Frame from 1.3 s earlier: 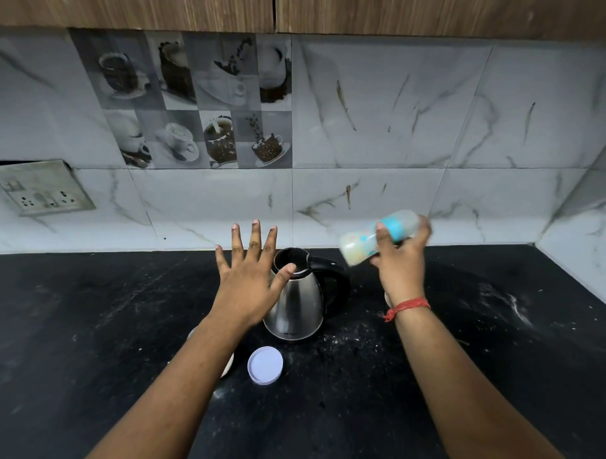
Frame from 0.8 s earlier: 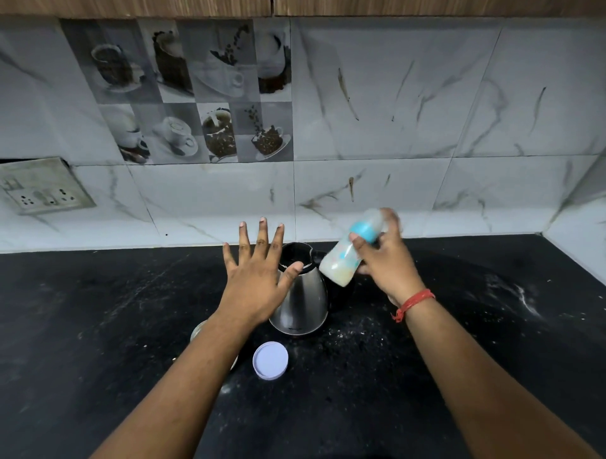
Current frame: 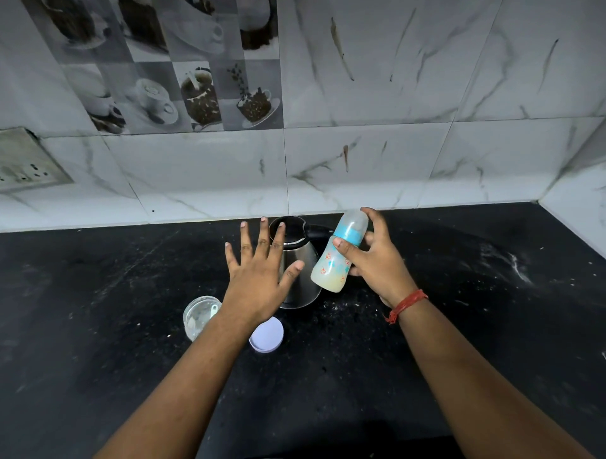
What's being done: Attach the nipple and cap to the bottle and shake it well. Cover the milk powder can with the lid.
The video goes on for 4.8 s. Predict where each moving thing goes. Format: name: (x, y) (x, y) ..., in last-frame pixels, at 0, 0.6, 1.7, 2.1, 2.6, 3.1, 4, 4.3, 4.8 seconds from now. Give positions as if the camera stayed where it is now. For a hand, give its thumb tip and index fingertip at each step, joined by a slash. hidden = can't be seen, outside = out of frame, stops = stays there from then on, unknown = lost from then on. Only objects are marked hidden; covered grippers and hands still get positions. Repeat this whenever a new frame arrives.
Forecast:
baby bottle with blue collar: (340, 251) (354, 299) (348, 311) (346, 316) stops
clear milk powder jar: (202, 318) (202, 318) (202, 318) (202, 318) (202, 318) (202, 320) (268, 305) (283, 301) (280, 295)
round lavender lid: (266, 335) (266, 335) (266, 335) (266, 335) (259, 333) (261, 329) (280, 283) (298, 288) (295, 279)
left hand: (299, 260)/(279, 223) (305, 297)/(284, 262) (284, 291)/(261, 255) (231, 296)/(202, 261) (218, 340)/(172, 300) (225, 335)/(197, 305) (287, 321)/(264, 272) (302, 320)/(284, 269) (300, 314)/(281, 263)
right hand: (336, 242)/(360, 209) (341, 306)/(361, 271) (320, 279)/(344, 247) (267, 299)/(279, 267) (252, 352)/(259, 311) (256, 348)/(256, 308) (273, 309)/(290, 291) (293, 313)/(281, 265) (279, 283)/(305, 267)

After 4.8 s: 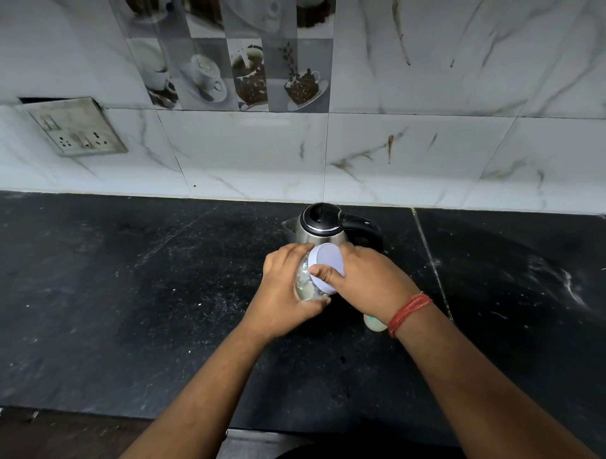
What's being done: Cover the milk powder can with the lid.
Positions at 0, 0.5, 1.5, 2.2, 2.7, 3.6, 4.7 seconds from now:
clear milk powder jar: (310, 279) (303, 278) (298, 281) (286, 279) (290, 282) (281, 289) (264, 307)
round lavender lid: (327, 266) (323, 264) (314, 264) (301, 261) (304, 266) (291, 263) (268, 292)
left hand: (327, 301)/(313, 249) (322, 301)/(314, 245) (321, 306)/(310, 250) (306, 293)/(289, 247) (312, 304)/(296, 250) (299, 302)/(276, 257) (282, 322)/(264, 282)
right hand: (311, 267)/(337, 256) (309, 283)/(317, 239) (292, 276)/(312, 242) (282, 276)/(319, 257) (287, 275)/(302, 246) (277, 258)/(298, 259) (264, 303)/(282, 278)

